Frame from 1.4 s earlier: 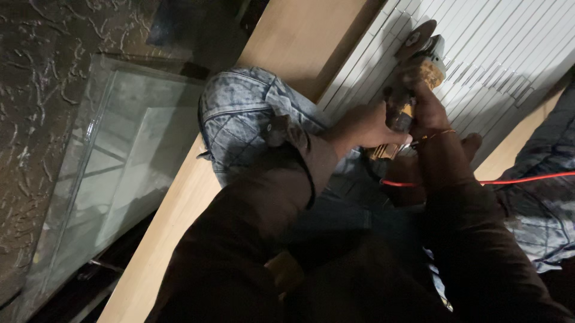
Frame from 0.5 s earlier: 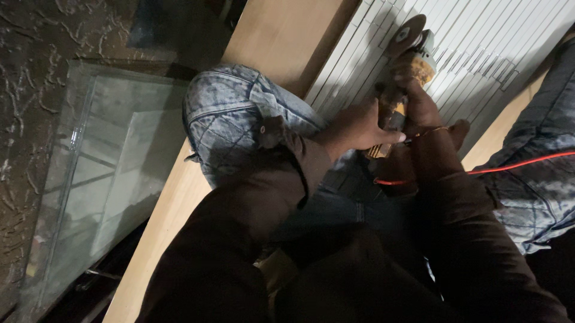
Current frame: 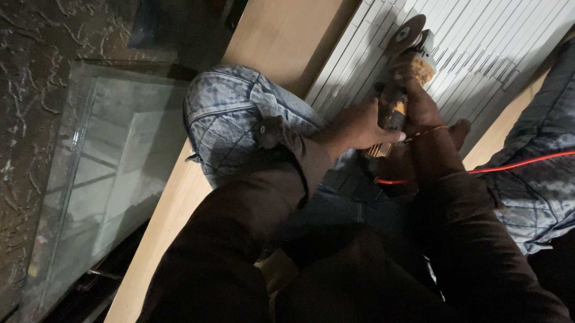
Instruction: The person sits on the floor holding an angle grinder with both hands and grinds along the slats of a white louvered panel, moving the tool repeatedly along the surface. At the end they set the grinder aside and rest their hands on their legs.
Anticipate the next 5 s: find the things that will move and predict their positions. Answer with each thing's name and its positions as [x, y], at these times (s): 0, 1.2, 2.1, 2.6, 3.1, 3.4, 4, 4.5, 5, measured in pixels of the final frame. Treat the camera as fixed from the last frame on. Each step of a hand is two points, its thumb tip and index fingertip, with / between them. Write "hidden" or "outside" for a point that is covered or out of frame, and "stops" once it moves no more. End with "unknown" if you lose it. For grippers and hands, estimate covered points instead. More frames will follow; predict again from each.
yellow angle grinder with red cord: [402, 87] [399, 87] [400, 88] [409, 84] [422, 77] [423, 77] [415, 66] stops
left hand: [402, 140]/[378, 108] [400, 138]/[374, 105] [400, 138]/[382, 107] [411, 135]/[387, 106] [422, 129]/[397, 100] [424, 129]/[401, 97] [419, 120]/[392, 91] stops
right hand: [399, 78]/[387, 77] [395, 79]/[383, 80] [398, 78]/[386, 78] [410, 70]/[396, 66] [423, 66]/[413, 68] [423, 67]/[412, 61] [415, 58]/[404, 48] stops

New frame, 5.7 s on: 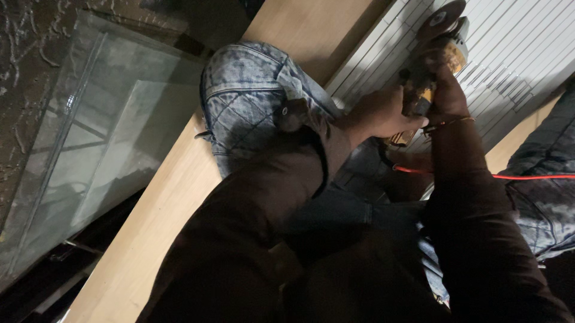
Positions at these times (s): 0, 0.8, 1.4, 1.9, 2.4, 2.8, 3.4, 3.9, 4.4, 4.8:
yellow angle grinder with red cord: [429, 74] [428, 73] [443, 74] [434, 73] [430, 71] [428, 69] [428, 69] [426, 71] [427, 71] [438, 73]
left hand: [424, 125]/[399, 97] [424, 124]/[398, 90] [433, 126]/[410, 100] [431, 124]/[409, 94] [424, 123]/[399, 95] [426, 121]/[400, 91] [423, 121]/[397, 90] [421, 120]/[391, 90] [420, 119]/[393, 88] [429, 124]/[410, 93]
right hand: [432, 64]/[425, 55] [431, 65]/[420, 55] [445, 59]/[436, 56] [437, 62]/[428, 49] [433, 60]/[425, 48] [432, 60]/[422, 52] [432, 59]/[421, 51] [427, 59]/[417, 50] [427, 59]/[416, 49] [445, 57]/[434, 51]

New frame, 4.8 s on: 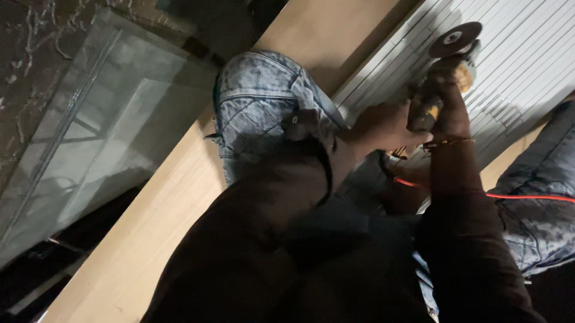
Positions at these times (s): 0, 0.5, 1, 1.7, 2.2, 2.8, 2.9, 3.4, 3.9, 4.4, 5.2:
yellow angle grinder with red cord: [436, 94] [435, 90] [426, 89] [424, 88] [423, 88] [422, 89] [422, 89] [423, 89] [438, 89] [432, 89] [426, 88]
left hand: [426, 142]/[408, 111] [426, 138]/[402, 107] [420, 135]/[397, 105] [416, 134]/[393, 107] [416, 133]/[390, 103] [413, 134]/[388, 107] [413, 136]/[388, 106] [415, 134]/[391, 104] [430, 137]/[407, 109] [423, 134]/[402, 117] [419, 134]/[399, 107]
right hand: [442, 80]/[432, 73] [438, 80]/[428, 69] [428, 78]/[420, 68] [426, 77]/[417, 68] [423, 78]/[414, 72] [423, 78]/[414, 71] [423, 80]/[414, 72] [423, 79]/[415, 69] [441, 78]/[437, 72] [433, 77]/[424, 66] [429, 77]/[420, 68]

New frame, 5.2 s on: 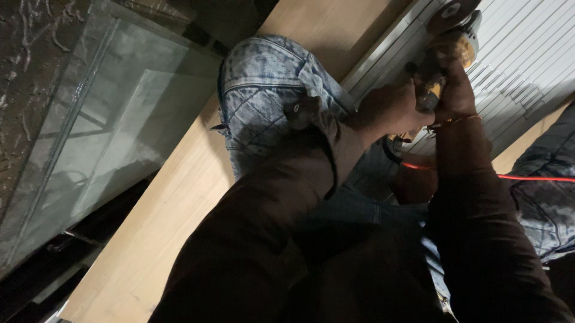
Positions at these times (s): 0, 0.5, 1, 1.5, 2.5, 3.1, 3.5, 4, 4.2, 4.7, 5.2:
yellow angle grinder with red cord: [440, 69] [439, 69] [438, 70] [437, 70] [454, 70] [426, 74] [426, 72] [423, 72] [422, 72] [415, 70] [413, 69]
left hand: [432, 119]/[411, 90] [431, 117]/[408, 95] [430, 118]/[408, 92] [429, 119]/[404, 98] [443, 105]/[415, 81] [365, 53]/[363, 49] [361, 64]/[356, 52] [359, 69]/[353, 55] [357, 71]/[350, 55] [353, 73]/[346, 59] [347, 69]/[344, 59]
right hand: [444, 57]/[434, 48] [442, 54]/[433, 44] [439, 56]/[429, 46] [437, 58]/[429, 48] [464, 58]/[453, 49] [433, 53]/[424, 47] [431, 55]/[420, 46] [429, 52]/[416, 46] [426, 48]/[410, 46] [420, 45]/[405, 45] [416, 49]/[405, 47]

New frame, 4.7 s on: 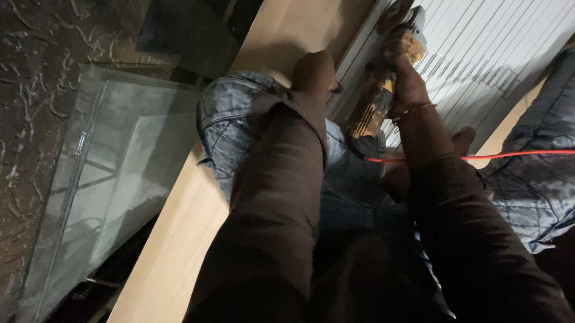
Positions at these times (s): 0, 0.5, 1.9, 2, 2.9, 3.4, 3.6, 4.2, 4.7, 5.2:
yellow angle grinder with red cord: [389, 73] [387, 72] [387, 70] [387, 70] [403, 76] [400, 76] stops
right hand: [387, 49]/[375, 52] [385, 53]/[376, 53] [384, 50]/[371, 53] [386, 50]/[371, 51] [403, 61]/[392, 59] [399, 60]/[387, 58] [399, 62]/[389, 57] [396, 61]/[384, 59] [398, 62]/[387, 58] [396, 59]/[389, 57]

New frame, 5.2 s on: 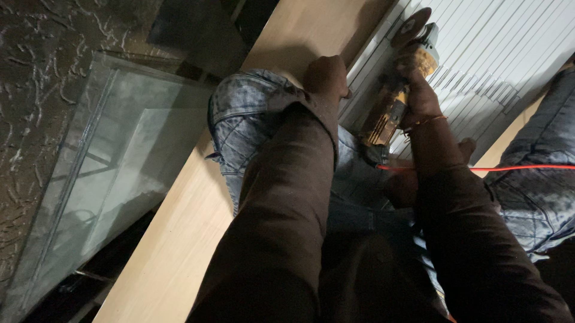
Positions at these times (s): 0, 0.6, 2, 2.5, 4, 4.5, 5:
yellow angle grinder with red cord: [402, 83] [404, 82] [408, 79] [406, 83] [387, 81] stops
left hand: [347, 94]/[334, 79] [346, 95]/[336, 76] [347, 90]/[338, 74] [349, 93]/[338, 75] [337, 76]/[332, 75] [340, 74]/[342, 74] [342, 77]/[341, 77]
right hand: [401, 68]/[394, 66] [404, 67]/[394, 63] [407, 66]/[400, 57] [407, 67]/[395, 62] [394, 66]/[380, 69] [389, 64]/[373, 63] [387, 67]/[377, 63]

